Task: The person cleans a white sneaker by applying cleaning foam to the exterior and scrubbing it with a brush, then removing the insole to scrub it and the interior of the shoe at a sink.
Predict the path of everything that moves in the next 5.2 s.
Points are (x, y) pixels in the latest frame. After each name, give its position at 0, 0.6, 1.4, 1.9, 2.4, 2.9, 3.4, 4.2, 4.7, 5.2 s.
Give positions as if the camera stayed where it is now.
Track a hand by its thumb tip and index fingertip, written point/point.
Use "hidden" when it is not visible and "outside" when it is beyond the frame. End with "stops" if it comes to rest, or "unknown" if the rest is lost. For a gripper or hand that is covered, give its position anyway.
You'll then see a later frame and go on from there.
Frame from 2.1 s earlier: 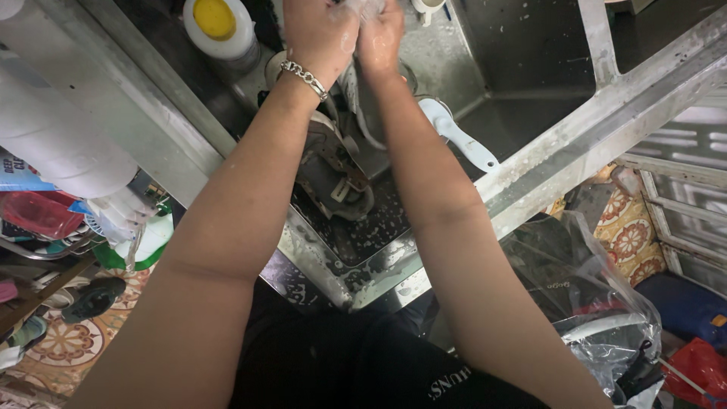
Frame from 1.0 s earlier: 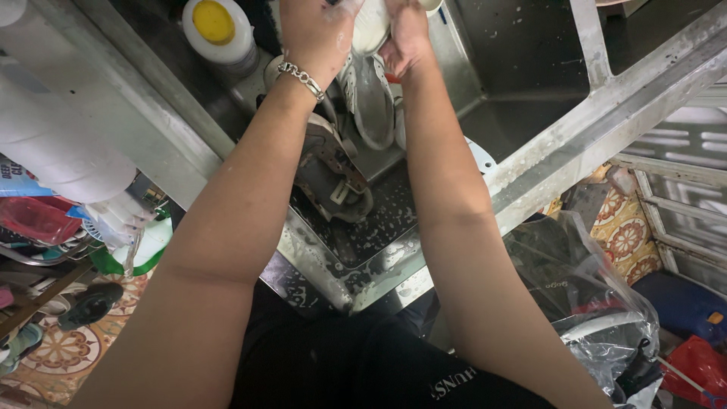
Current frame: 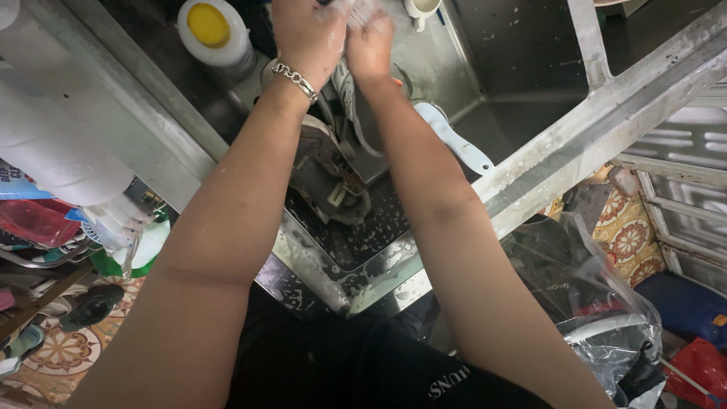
white sneaker: (357, 80) (358, 83) (360, 94) (360, 92) (359, 92) (363, 92) (377, 45) (412, 40) (429, 33) (449, 20)
chrome faucet spray head: hidden hidden hidden hidden (332, 11) (333, 2) outside (368, 11) (376, 14) (352, 0)
left hand: outside/(332, 8) outside/(333, 3) (342, 17)/(337, 27) (343, 15)/(338, 30) outside/(334, 4) outside outside (402, 14)/(391, 2) (413, 30)/(398, 6) outside
right hand: (358, 23)/(360, 17) (339, 13)/outside (360, 74)/(362, 65) (372, 88)/(379, 70) (360, 90)/(367, 89) (349, 74)/(363, 53) (393, 34)/(402, 4) (456, 30)/(452, 15) (464, 31)/(455, 23) (494, 19)/(486, 12)

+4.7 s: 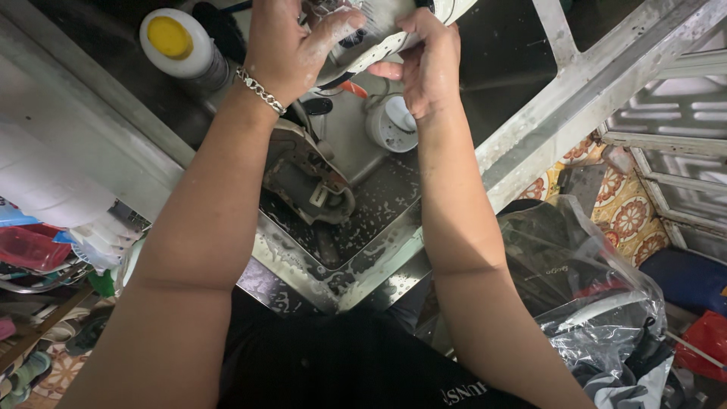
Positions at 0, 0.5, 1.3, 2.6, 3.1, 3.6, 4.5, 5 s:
white sneaker: (381, 27) (397, 13) (413, 12) (387, 82) (450, 7) (411, 3) outside outside
chrome faucet spray head: (324, 14) (306, 6) (304, 5) hidden hidden hidden outside outside
left hand: (358, 23)/(344, 4) outside (329, 27)/outside outside unknown
right hand: (412, 21)/(404, 15) (437, 7)/(431, 2) (421, 19)/outside (403, 114)/(432, 79) (444, 18)/outside (442, 4)/(429, 3) outside outside

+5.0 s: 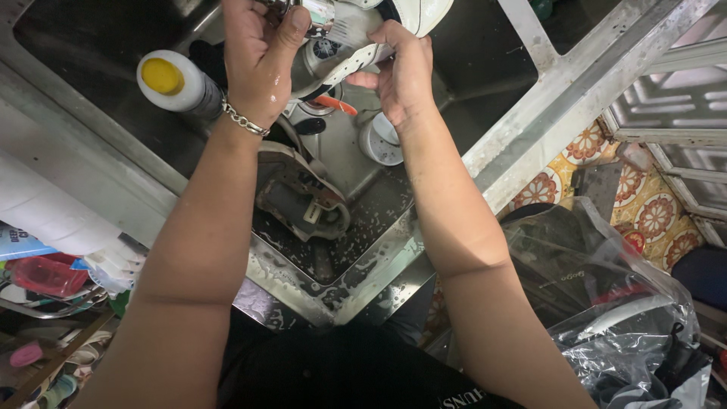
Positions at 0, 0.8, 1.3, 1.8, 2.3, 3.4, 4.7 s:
white sneaker: (366, 34) (370, 34) (373, 37) (372, 39) (371, 42) (384, 45) (362, 126)
chrome faucet spray head: (311, 16) (309, 24) (299, 26) (294, 32) (297, 34) hidden hidden
left hand: (301, 20)/outside (301, 18)/(295, 7) (298, 19)/(293, 10) (292, 23)/(282, 11) (295, 23)/(288, 21) unknown
right hand: (381, 31)/(372, 26) (394, 29)/(385, 29) (407, 27)/(384, 23) (409, 28)/(386, 22) (410, 30)/(387, 25) (428, 32)/(420, 38) (350, 148)/(392, 125)

